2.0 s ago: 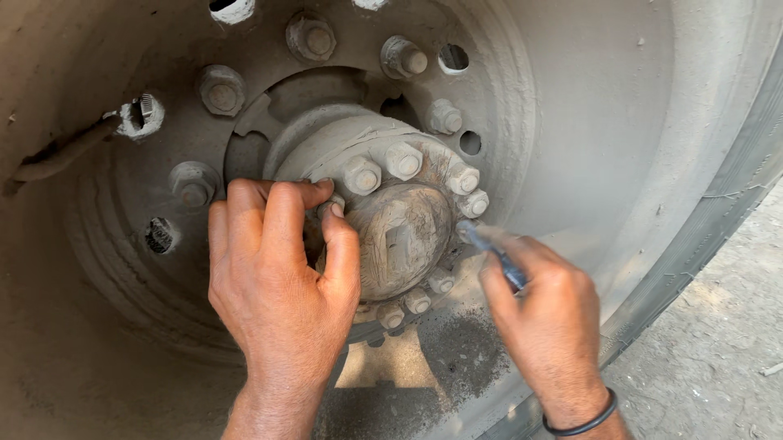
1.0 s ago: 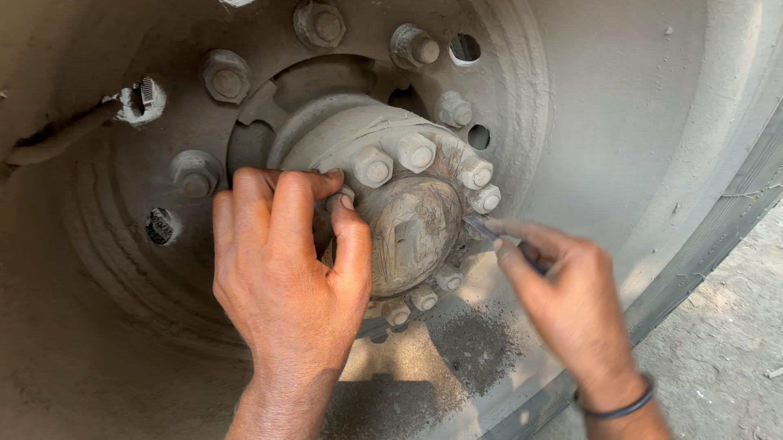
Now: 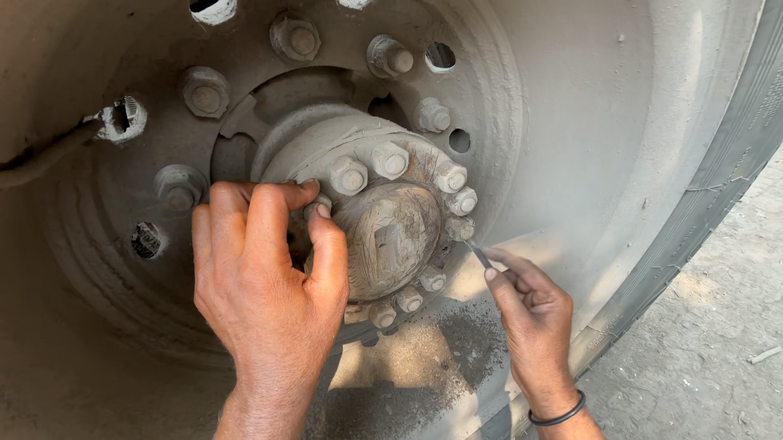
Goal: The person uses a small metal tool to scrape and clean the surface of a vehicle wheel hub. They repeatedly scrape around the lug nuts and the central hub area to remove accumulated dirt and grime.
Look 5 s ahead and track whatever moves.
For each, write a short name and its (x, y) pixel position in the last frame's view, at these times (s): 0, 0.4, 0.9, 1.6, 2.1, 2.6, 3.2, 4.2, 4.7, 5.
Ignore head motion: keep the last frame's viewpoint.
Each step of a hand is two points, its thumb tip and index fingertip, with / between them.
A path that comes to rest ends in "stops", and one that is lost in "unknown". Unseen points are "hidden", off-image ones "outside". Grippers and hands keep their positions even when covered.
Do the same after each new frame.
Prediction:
small metal scraper with dark blue handle: (488, 264) (486, 245) (471, 255) (469, 269) (477, 269) (485, 259) (494, 247) (443, 336) (440, 304) (446, 313)
right hand: (489, 273)/(490, 249) (490, 264)/(487, 244) (467, 258)/(459, 251) (474, 286)/(471, 275) (477, 278)/(476, 260) (481, 271)/(477, 247) (478, 261)/(477, 248) (426, 344)/(430, 343) (443, 321)/(436, 299) (447, 318)/(443, 305)

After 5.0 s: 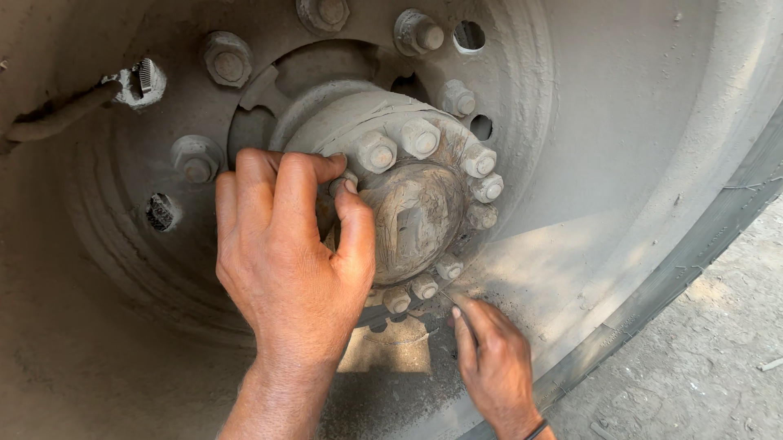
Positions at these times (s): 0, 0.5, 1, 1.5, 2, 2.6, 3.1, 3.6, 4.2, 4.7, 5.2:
small metal scraper with dark blue handle: (458, 306) (438, 283) (444, 284) (446, 303) (436, 297) (437, 283) (443, 283) (439, 292) (447, 283) (446, 284) (483, 274)
right hand: (459, 311)/(454, 298) (439, 298)/(427, 301) (444, 297)/(433, 299) (458, 316)/(444, 309) (446, 291)/(445, 314) (444, 288)/(441, 306) (449, 287)/(446, 299) (449, 290)/(437, 302) (451, 291)/(436, 307) (454, 298)/(440, 309) (495, 296)/(492, 284)

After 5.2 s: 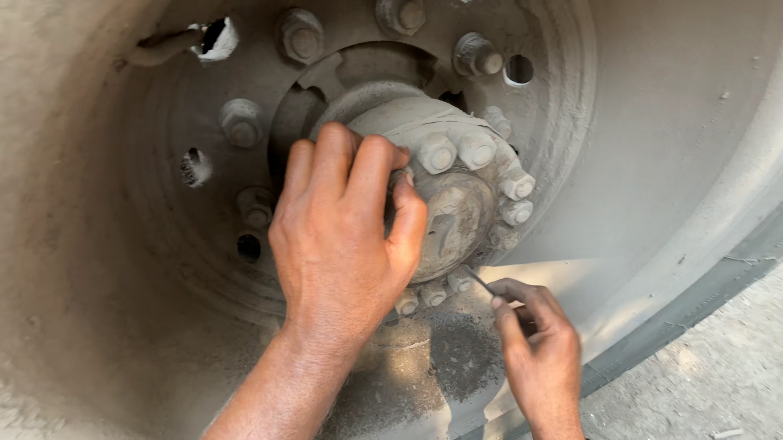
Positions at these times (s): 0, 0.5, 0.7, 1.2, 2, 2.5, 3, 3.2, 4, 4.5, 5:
small metal scraper with dark blue handle: (492, 291) (501, 262) (483, 271) (439, 305) (430, 331) hidden hidden hidden (369, 326) (343, 350) (390, 319)
right hand: (500, 313)/(498, 301) (505, 275)/(503, 265) (489, 285)/(486, 272) (449, 311)/(444, 290) (422, 348)/(425, 329) (357, 330)/(361, 304) (354, 338)/(361, 297) (353, 334)/(361, 289) (366, 317)/(353, 315) (352, 328)/(342, 323) (387, 328)/(361, 325)

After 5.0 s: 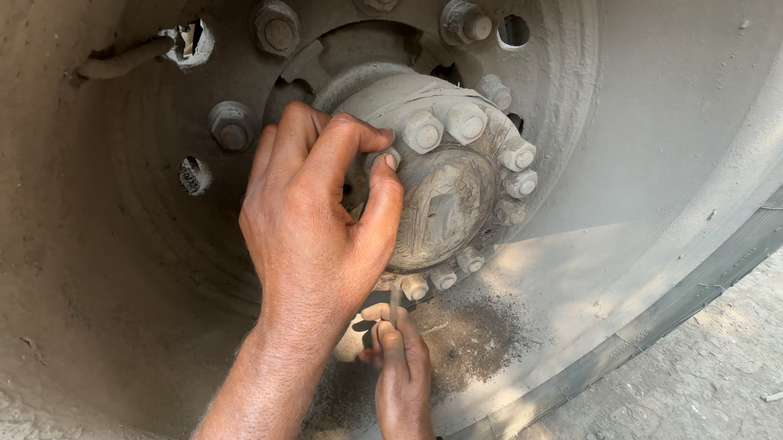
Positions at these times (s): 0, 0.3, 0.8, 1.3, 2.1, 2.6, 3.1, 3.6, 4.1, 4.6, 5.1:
small metal scraper with dark blue handle: (394, 310) (364, 310) (372, 309) (370, 313) (366, 320) (358, 316) (370, 313) (381, 310) (462, 308) (459, 298) (399, 294)
right hand: (391, 321)/(365, 318) (382, 302)/(357, 320) (386, 298)/(369, 326) (390, 299)/(377, 329) (391, 303)/(386, 332) (378, 308)/(368, 327) (394, 301)/(382, 328) (396, 298)/(385, 327) (472, 317)/(454, 304) (449, 296)/(451, 284) (396, 296)/(394, 280)

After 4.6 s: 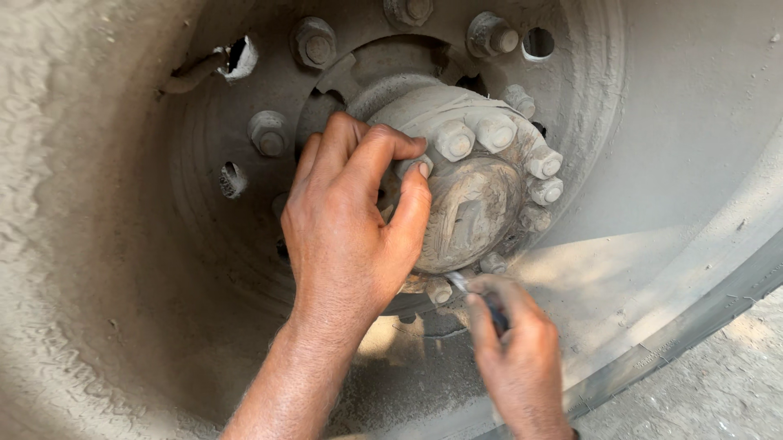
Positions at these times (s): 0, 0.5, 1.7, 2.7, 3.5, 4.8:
small metal scraper with dark blue handle: (480, 301) (423, 294) (397, 271) (422, 264) (427, 230) (470, 202)
left hand: (416, 171)/(414, 159) (417, 171)/(413, 156) (359, 179)/(377, 160) (375, 166)/(384, 158) (378, 177)/(381, 158) (380, 168)/(378, 151)
right hand: (470, 299)/(472, 287) (420, 296)/(419, 281) (395, 270)/(399, 257) (402, 258)/(416, 251) (400, 221)/(401, 201) (437, 183)/(437, 175)

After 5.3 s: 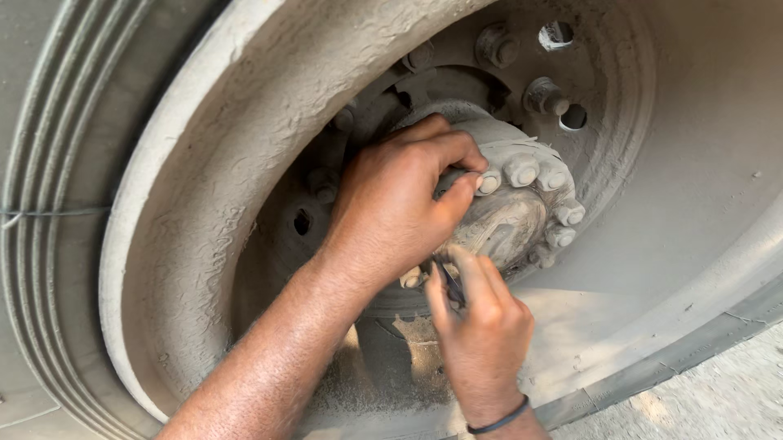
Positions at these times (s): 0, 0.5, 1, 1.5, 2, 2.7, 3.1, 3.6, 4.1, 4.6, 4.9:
small metal scraper with dark blue handle: (448, 279) (471, 277) (498, 242) (519, 237) (461, 284) (498, 256) (492, 248) (507, 230) (502, 261) (462, 282) (466, 289)
left hand: (476, 182)/(476, 168) (482, 184)/(478, 174) (482, 179)/(478, 173) (477, 182)/(474, 177) (482, 180)/(477, 176) (487, 178)/(479, 176) (487, 177)/(478, 180) (491, 179)/(483, 177) (517, 200)/(498, 173) (513, 197)/(502, 174) (509, 200)/(496, 178)
right hand: (449, 255)/(461, 245) (452, 263)/(460, 251) (482, 241)/(485, 228) (499, 223)/(505, 211) (459, 263)/(470, 250) (493, 240)/(502, 227) (474, 246)/(488, 222) (502, 242)/(505, 215) (489, 257)/(486, 234) (481, 286)/(468, 263) (489, 286)/(479, 262)

